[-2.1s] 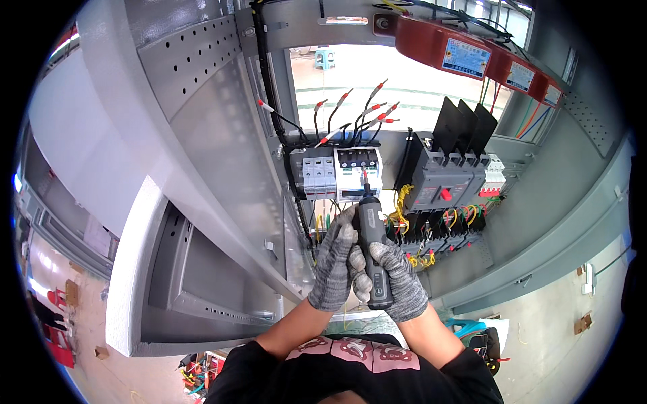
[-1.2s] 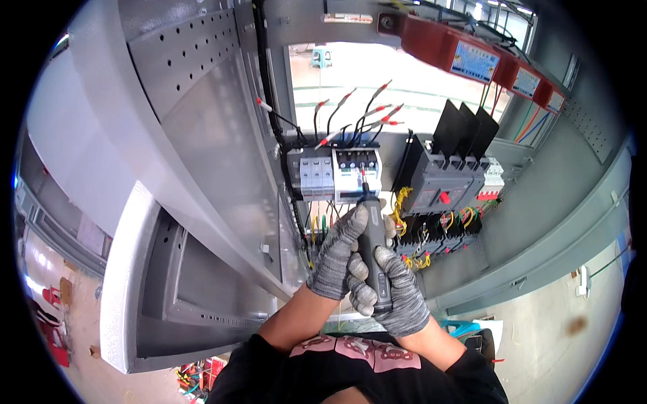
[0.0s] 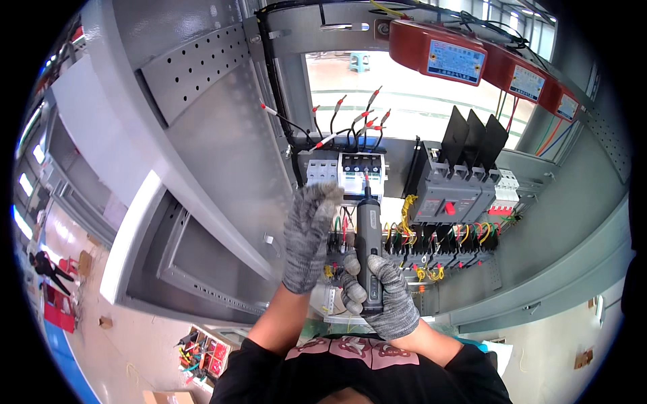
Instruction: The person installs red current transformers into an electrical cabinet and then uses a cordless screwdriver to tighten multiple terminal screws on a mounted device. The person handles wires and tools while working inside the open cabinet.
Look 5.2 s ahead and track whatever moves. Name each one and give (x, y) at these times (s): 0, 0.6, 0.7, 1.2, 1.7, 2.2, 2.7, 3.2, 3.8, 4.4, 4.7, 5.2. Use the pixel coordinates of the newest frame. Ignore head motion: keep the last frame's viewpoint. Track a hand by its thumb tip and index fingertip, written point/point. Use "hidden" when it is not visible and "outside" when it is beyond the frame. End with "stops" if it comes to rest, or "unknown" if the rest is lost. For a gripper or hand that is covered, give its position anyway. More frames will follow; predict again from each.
dark gray cordless screwdriver: (369, 248) (373, 251) (373, 251) (372, 252) (372, 251) (369, 253) (371, 253) (370, 251) (371, 252) (369, 251) (371, 251) (396, 249)
black wire with red ferrule: (365, 132) (389, 134) (396, 130) (383, 141) (382, 155) (376, 157) (380, 156) (375, 118) (380, 121) (383, 126) (380, 126) hidden
left hand: (334, 203)/(333, 184) (375, 136)/(378, 115) (378, 129)/(384, 120) (360, 126)/(374, 129) (375, 161)/(363, 142) (364, 167)/(361, 159) (368, 167)/(368, 165) (359, 145)/(353, 139) (361, 152)/(360, 144) (365, 151)/(358, 144) (373, 149)/(364, 141) (397, 150)/(386, 146)
right hand: (376, 258)/(351, 245) (379, 257)/(359, 243) (378, 257)/(359, 243) (377, 258)/(353, 243) (377, 256)/(357, 241) (374, 259)/(358, 245) (378, 259)/(356, 244) (378, 260)/(352, 246) (375, 266)/(352, 245) (378, 255)/(350, 245) (380, 248)/(353, 245) (399, 244)/(374, 227)

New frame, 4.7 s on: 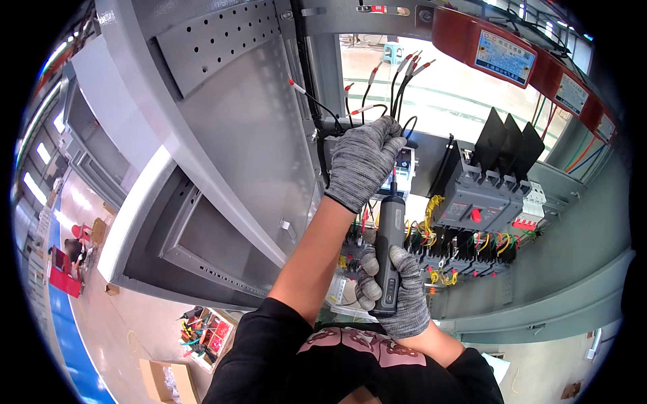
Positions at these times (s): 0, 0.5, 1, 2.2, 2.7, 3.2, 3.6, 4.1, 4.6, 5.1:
dark gray cordless screwdriver: (389, 249) (416, 250) (402, 243) (394, 245) (415, 229) (401, 220) (403, 216) (400, 213) (379, 236) (381, 238)
left hand: (401, 142)/(392, 133) (426, 146)/(415, 141) (419, 141)/(409, 137) (397, 144)/(393, 138) (417, 146)/(413, 132) (403, 308)/(407, 286) (405, 293)/(407, 275) (415, 283)/(415, 265) (398, 298)/(392, 280) (389, 316)/(383, 299)
right hand: (400, 248)/(371, 241) (420, 246)/(396, 225) (408, 239)/(386, 222) (390, 240)/(375, 229) (415, 210)/(401, 205) (396, 211)/(386, 216) (376, 215)/(365, 218) (363, 223)/(351, 225) (389, 238)/(377, 236) (378, 246)/(367, 249)

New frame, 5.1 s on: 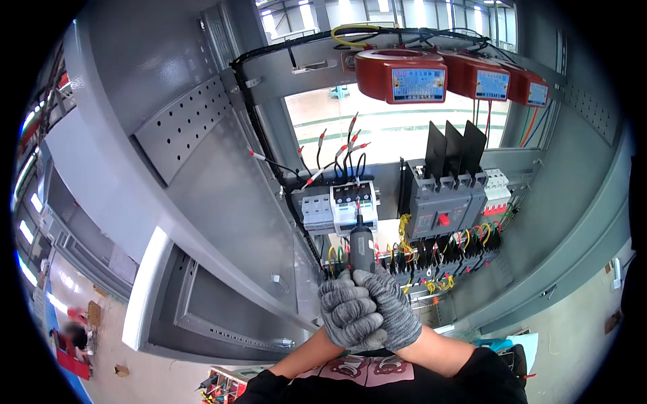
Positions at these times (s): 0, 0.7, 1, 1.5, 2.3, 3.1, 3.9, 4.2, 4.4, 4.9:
dark gray cordless screwdriver: (362, 268) (370, 276) (371, 275) (369, 275) (368, 275) (395, 319) (416, 316) stops
black wire with red ferrule: hidden hidden hidden hidden hidden hidden (361, 186) (363, 212) stops
left hand: (389, 332)/(379, 319) (347, 183)/(344, 172) (361, 177)/(354, 169) (361, 174)/(356, 167) (359, 170)/(356, 167) (341, 185)/(342, 171) (354, 183)/(352, 175) (370, 223)/(359, 205) (374, 226)/(368, 213) (371, 225)/(366, 214)
right hand: (361, 275)/(352, 280) (370, 273)/(359, 277) (369, 271)/(359, 274) (370, 271)/(353, 265) (366, 271)/(356, 264) (391, 326)/(381, 307) (419, 325)/(406, 326) (419, 323)/(399, 311) (417, 322)/(393, 304) (414, 320)/(393, 307)

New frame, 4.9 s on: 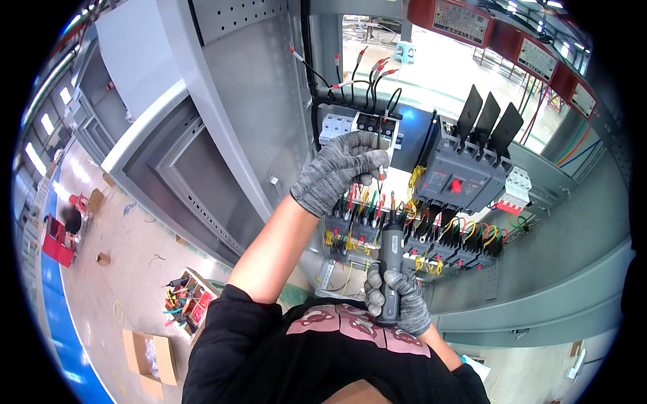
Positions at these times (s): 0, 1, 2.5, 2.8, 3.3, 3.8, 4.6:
dark gray cordless screwdriver: (390, 268) (376, 218) (357, 199) (356, 199) (357, 201) stops
black wire with red ferrule: (380, 144) (386, 88) stops
left hand: (385, 157)/(385, 148) (378, 110)/(375, 103) (379, 107)/(375, 101) (378, 108)/(376, 100) (375, 110)/(374, 102) stops
right hand: (390, 274)/(376, 254) (377, 222)/(366, 206) (354, 211)/(349, 193) (353, 211)/(348, 196) (353, 212)/(344, 188) (354, 209)/(342, 195) (352, 199)/(345, 181)

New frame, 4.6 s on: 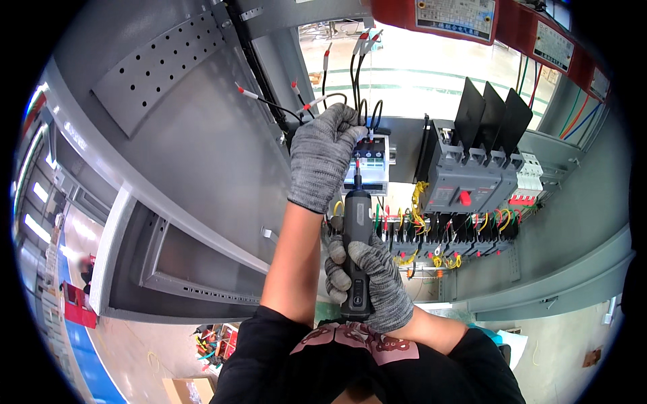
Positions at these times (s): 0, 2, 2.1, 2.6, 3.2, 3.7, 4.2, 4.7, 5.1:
dark gray cordless screwdriver: (357, 247) (361, 240) (362, 242) (350, 240) (367, 322) (392, 330) (396, 315) (389, 309) (384, 311)
left hand: (364, 131)/(355, 124) (356, 127)/(357, 119) (353, 124)/(354, 117) (341, 123)/(342, 114) (367, 113)/(360, 99) (349, 106)/(346, 95) (337, 129)/(338, 121) (343, 129)/(343, 119) (332, 109)/(338, 98)
right hand: (355, 246)/(343, 222) (367, 225)/(354, 209) (363, 222)/(350, 206) (346, 221)/(337, 209) (365, 320)/(350, 292) (391, 346)/(369, 317) (393, 326)/(383, 316) (383, 321)/(376, 305) (379, 323)/(372, 304)

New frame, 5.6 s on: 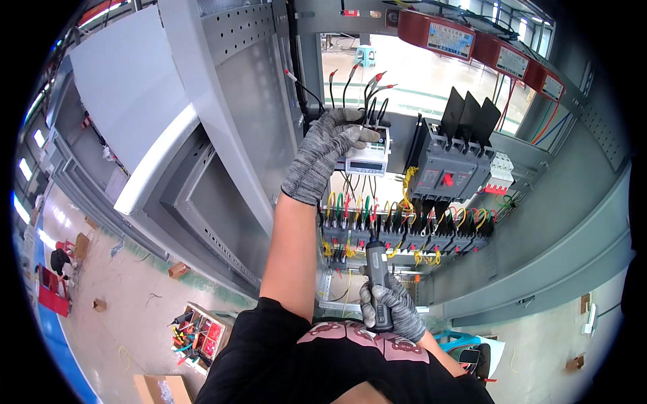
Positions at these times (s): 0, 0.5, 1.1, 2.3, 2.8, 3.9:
dark gray cordless screwdriver: (379, 281) (381, 284) (388, 281) (387, 272) (379, 234) (362, 210)
black wire with red ferrule and white sleeve: (359, 126) (362, 134) (366, 128) (368, 119) (354, 95) (354, 94)
left hand: (361, 125)/(363, 121) (363, 135)/(365, 128) (366, 126)/(363, 127) (365, 120)/(360, 123) (352, 112)/(346, 111) (355, 119)/(346, 114)
right hand: (376, 290)/(365, 273) (379, 294)/(366, 275) (388, 291)/(376, 278) (384, 282)/(376, 269) (377, 246)/(368, 223) (362, 217)/(352, 206)

